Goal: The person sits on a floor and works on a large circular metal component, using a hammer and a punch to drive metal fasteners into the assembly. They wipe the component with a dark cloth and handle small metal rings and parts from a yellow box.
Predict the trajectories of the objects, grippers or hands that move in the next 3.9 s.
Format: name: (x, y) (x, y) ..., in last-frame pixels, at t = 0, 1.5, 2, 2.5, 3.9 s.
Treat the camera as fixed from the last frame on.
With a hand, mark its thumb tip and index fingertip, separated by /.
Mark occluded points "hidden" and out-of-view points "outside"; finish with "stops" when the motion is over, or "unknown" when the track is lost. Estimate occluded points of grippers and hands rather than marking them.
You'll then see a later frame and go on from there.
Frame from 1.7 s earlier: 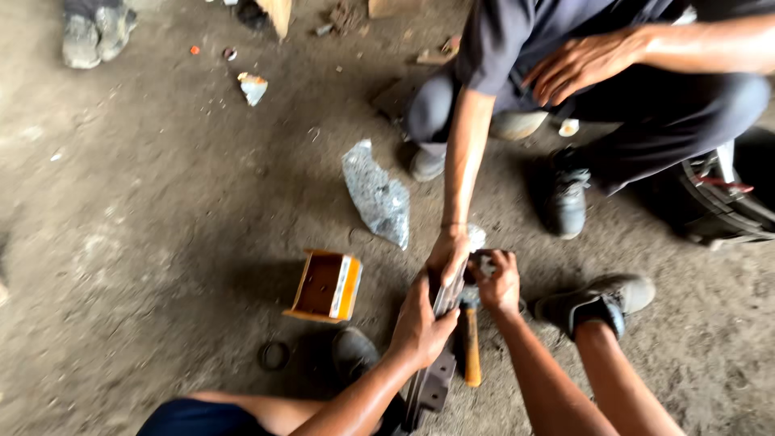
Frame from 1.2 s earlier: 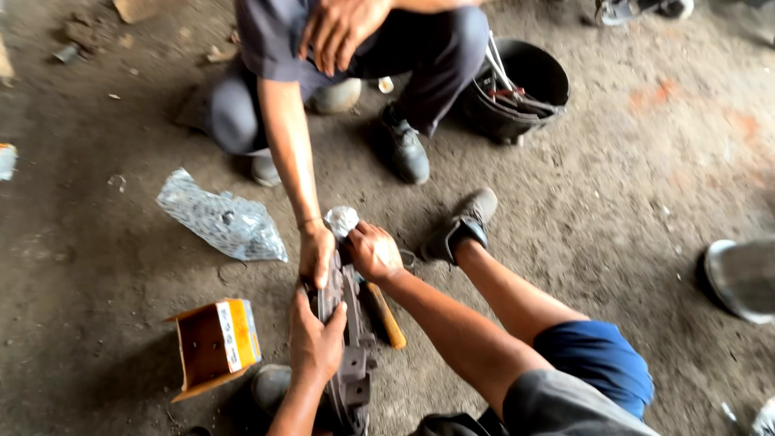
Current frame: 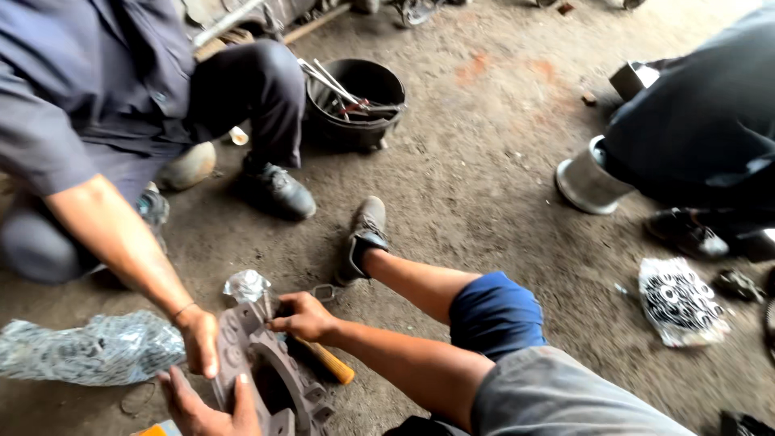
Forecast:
large circular metal plate: (269, 375) (270, 371) (267, 363) (255, 410) (257, 412)
small metal pin: (266, 303) hidden hidden (243, 309) hidden
left hand: (244, 375)/(174, 368) (225, 321)/(223, 318) (220, 304)/(223, 312) (230, 317)/(225, 313) (253, 386)/(211, 380)
right hand: (272, 326)/(269, 318) (241, 326)/(240, 316) (242, 321)/(244, 311) (260, 313)/(250, 300) (234, 315)/(238, 311)

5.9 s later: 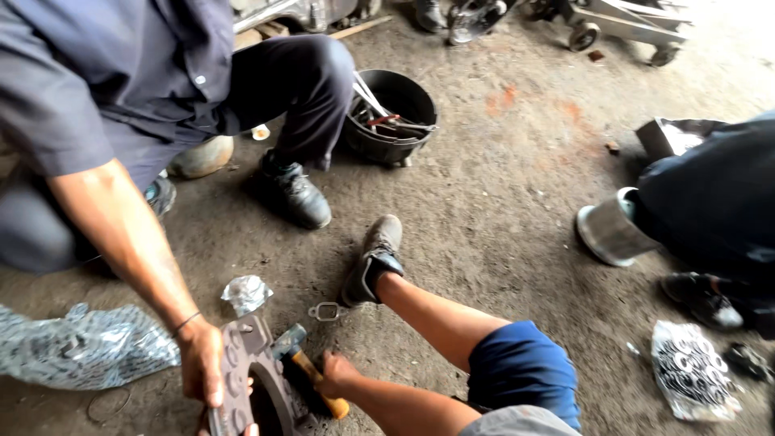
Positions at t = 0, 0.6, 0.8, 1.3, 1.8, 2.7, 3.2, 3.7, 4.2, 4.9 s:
large circular metal plate: hidden (254, 403) (257, 399) (261, 401) (255, 403) (270, 410) (275, 415) (265, 401) (257, 397) (234, 388)
wooden-handled hammer: (310, 369) (310, 369) (310, 369) (310, 369) (303, 360) (294, 324) (292, 331) (335, 341) (340, 376) (327, 372)
right hand: (314, 386)/(327, 357) (300, 347)/(307, 337) (285, 332)/(287, 319) (251, 320)/(244, 306) (309, 383)/(317, 358) (297, 325)/(301, 341) (294, 331)/(298, 347) (343, 371)/(348, 372) (336, 394)/(346, 397) (340, 385)/(341, 362)

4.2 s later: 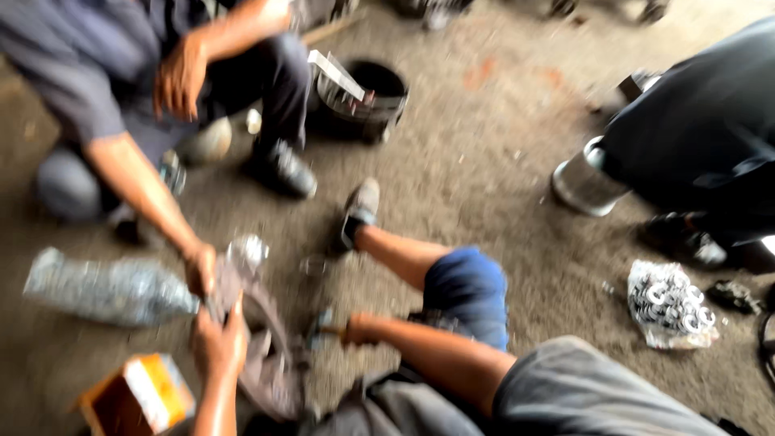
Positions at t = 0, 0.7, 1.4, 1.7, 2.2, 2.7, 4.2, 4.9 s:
large circular metal plate: (257, 339) (232, 330) (232, 319) (263, 321) (281, 300) (277, 306) (219, 290) (266, 298)
wooden-handled hammer: (341, 329) (327, 324) (328, 320) (353, 312) (371, 325) (369, 328) hidden hidden
left hand: (241, 301)/(218, 307) (234, 353)/(233, 344) (235, 343)/(236, 332) (269, 335)/(263, 326) (278, 326)/(269, 317) (277, 325)/(270, 317) (245, 297)/(243, 294) (279, 337)/(273, 327)
right hand: (341, 347)/(352, 349) (340, 336)/(342, 318) (344, 332)/(348, 319) (364, 332)/(358, 320) (366, 330)/(368, 314) (365, 333)/(366, 319) (344, 260)/(344, 269) (383, 141)/(364, 153)

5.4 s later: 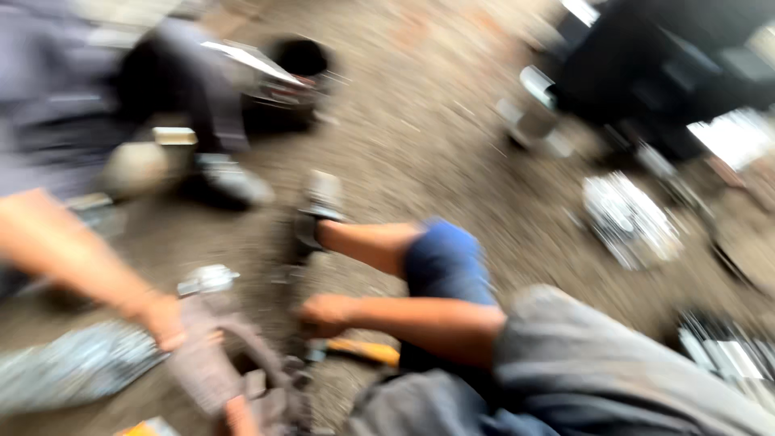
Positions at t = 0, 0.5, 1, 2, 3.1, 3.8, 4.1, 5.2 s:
large circular metal plate: (230, 369) (213, 358) (211, 314) (239, 341) (233, 365) (229, 350) (229, 354) (221, 347)
wooden-handled hammer: (351, 350) (293, 353) (316, 329) (337, 337) (321, 359) (349, 341) (351, 341) (242, 286)
left hand: (282, 389)/(275, 380) outside (254, 320)/(244, 312) (237, 355)/(227, 348) (248, 385)/(226, 374) (250, 363)/(226, 369) (247, 370)/(240, 369) (227, 356)/(218, 344)
right hand: (309, 339)/(312, 332) (286, 400)/(279, 386) (341, 360)/(338, 348) (340, 353)/(339, 347) (263, 196)/(261, 180) (348, 345)/(350, 326) (366, 357)/(366, 338) (237, 267)/(241, 262)

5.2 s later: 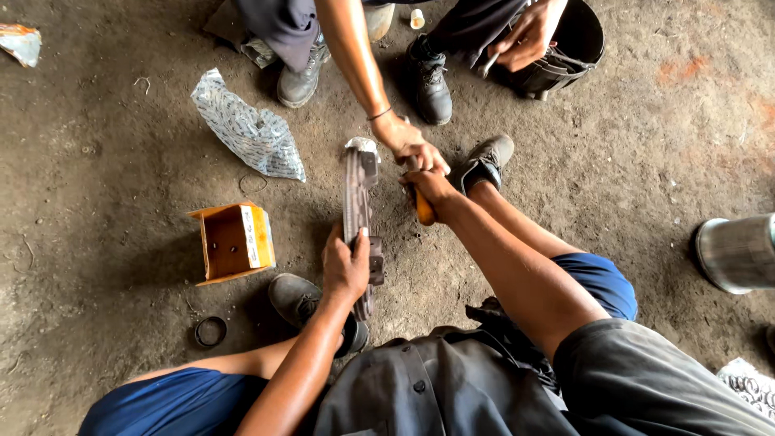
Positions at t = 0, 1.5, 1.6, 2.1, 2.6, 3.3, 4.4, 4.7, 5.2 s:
wooden-handled hammer: (420, 194) hidden hidden hidden hidden hidden hidden (376, 123) (376, 123)
right hand: (400, 174)/(403, 174) (383, 251)/(376, 243) (383, 249)/(375, 242) (379, 249)/(376, 245) stops

